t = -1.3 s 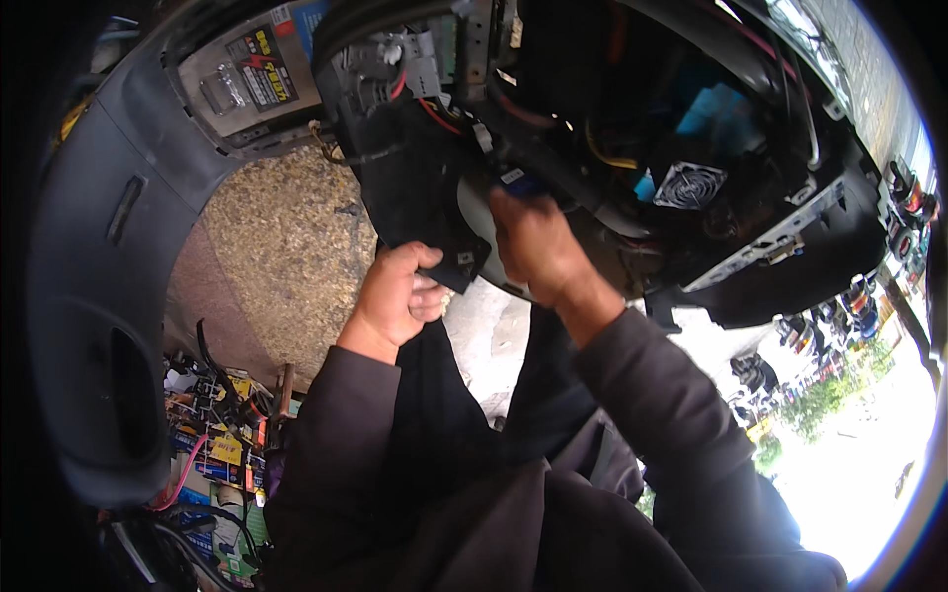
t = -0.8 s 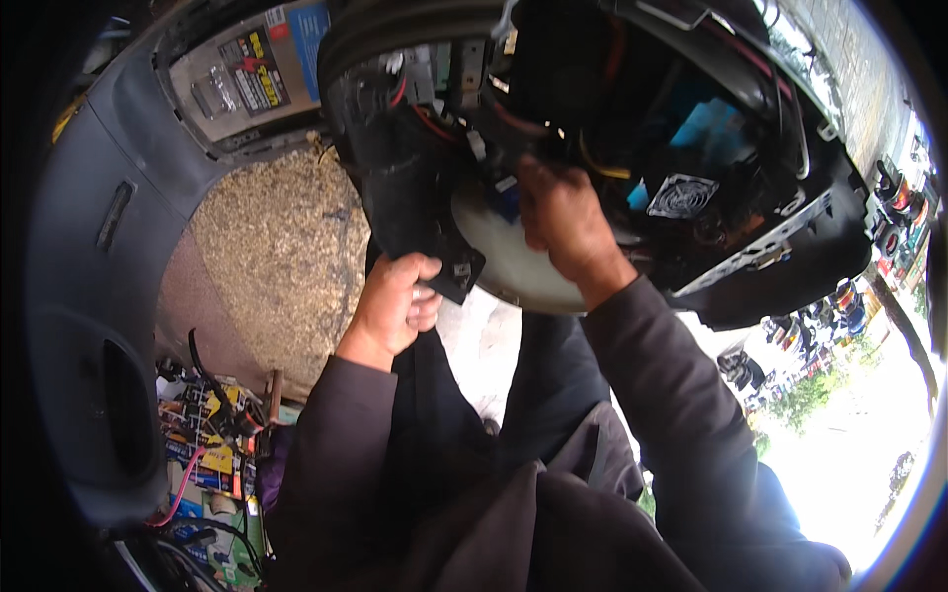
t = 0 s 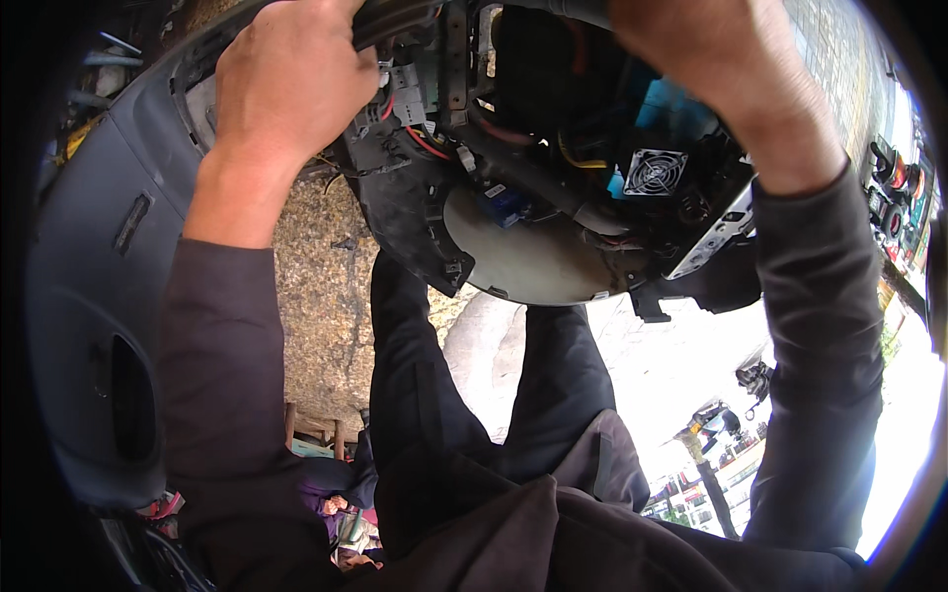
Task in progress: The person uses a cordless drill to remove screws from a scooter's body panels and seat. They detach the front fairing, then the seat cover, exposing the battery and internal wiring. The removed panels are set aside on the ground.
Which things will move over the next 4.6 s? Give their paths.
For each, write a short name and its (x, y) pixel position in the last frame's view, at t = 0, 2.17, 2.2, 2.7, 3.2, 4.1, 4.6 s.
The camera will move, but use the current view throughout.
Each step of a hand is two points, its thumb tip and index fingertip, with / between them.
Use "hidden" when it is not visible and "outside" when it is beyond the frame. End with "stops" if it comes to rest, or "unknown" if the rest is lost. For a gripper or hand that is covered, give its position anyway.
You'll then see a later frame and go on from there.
left hand: (353, 40)/outside (405, 248)/(401, 259) (405, 251)/(401, 259) (407, 263)/(385, 271) (412, 269)/(386, 277) (407, 258)/(383, 289) (388, 303)/(392, 314)
right hand: outside (461, 308)/(459, 270) (462, 308)/(459, 271) (466, 305)/(465, 270) (487, 151)/(486, 183) (503, 239)/(506, 262) (664, 336)/(669, 334)

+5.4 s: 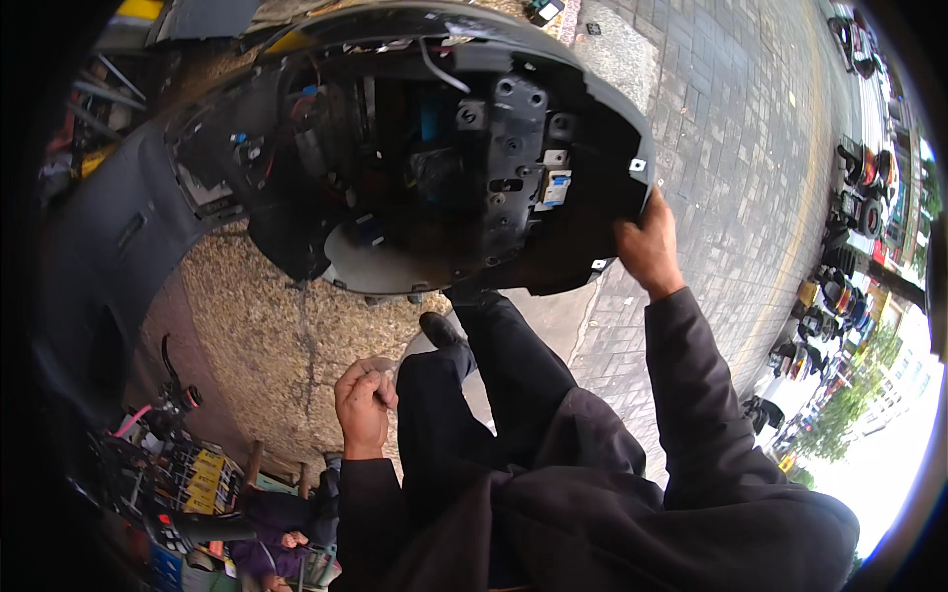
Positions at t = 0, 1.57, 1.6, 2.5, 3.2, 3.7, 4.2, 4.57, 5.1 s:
left hand: (372, 371)/(384, 363) (653, 353)/(645, 333) (654, 342)/(644, 321) (562, 273)/(542, 270) (597, 254)/(572, 292) (617, 243)/(592, 267) (578, 208)/(569, 210) (676, 318)/(668, 320) (697, 369)/(688, 370)
right hand: (624, 213)/(628, 188) (626, 265)/(625, 284) (637, 252)/(636, 269) outside outside outside outside (673, 28)/(671, 30) (627, 154)/(612, 148)

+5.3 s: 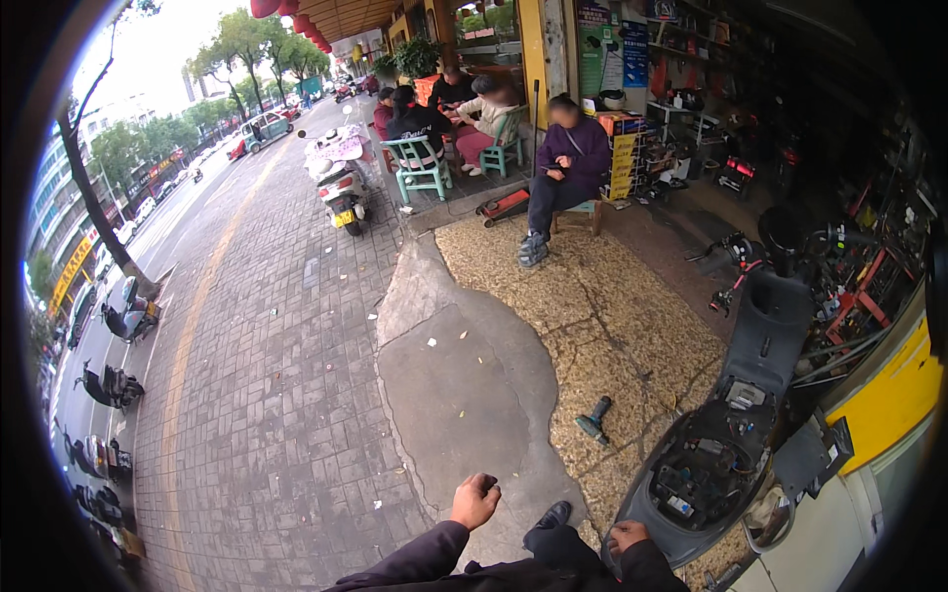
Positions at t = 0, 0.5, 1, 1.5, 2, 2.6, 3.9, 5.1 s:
left hand: (497, 488)/(494, 483) (451, 419)/(446, 418) (473, 308)/(471, 309) (496, 263)/(500, 264) (573, 227)/(572, 230) (695, 189)/(695, 193) (785, 211)/(787, 213) (903, 260)/(907, 263)
right hand: (612, 532)/(612, 529) (595, 415)/(597, 413) (623, 411)/(625, 418) (602, 372)/(602, 380) (627, 275)/(628, 282) (681, 261)/(680, 268) (775, 264)/(772, 270) (766, 281)/(762, 284)

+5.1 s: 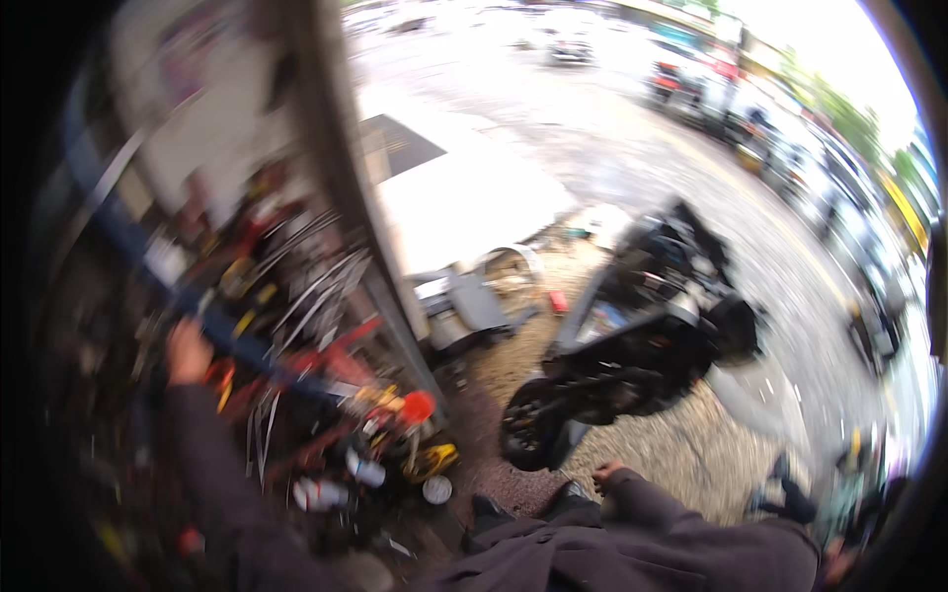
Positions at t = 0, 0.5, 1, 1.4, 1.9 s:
long-bladed hand tool with brown handle: hidden hidden hidden (610, 479) (756, 465)
right hand: (592, 475)/(592, 476) (576, 485)/(580, 483) (598, 489)/(599, 488) (658, 510)/(652, 504) (745, 500)/(746, 492)

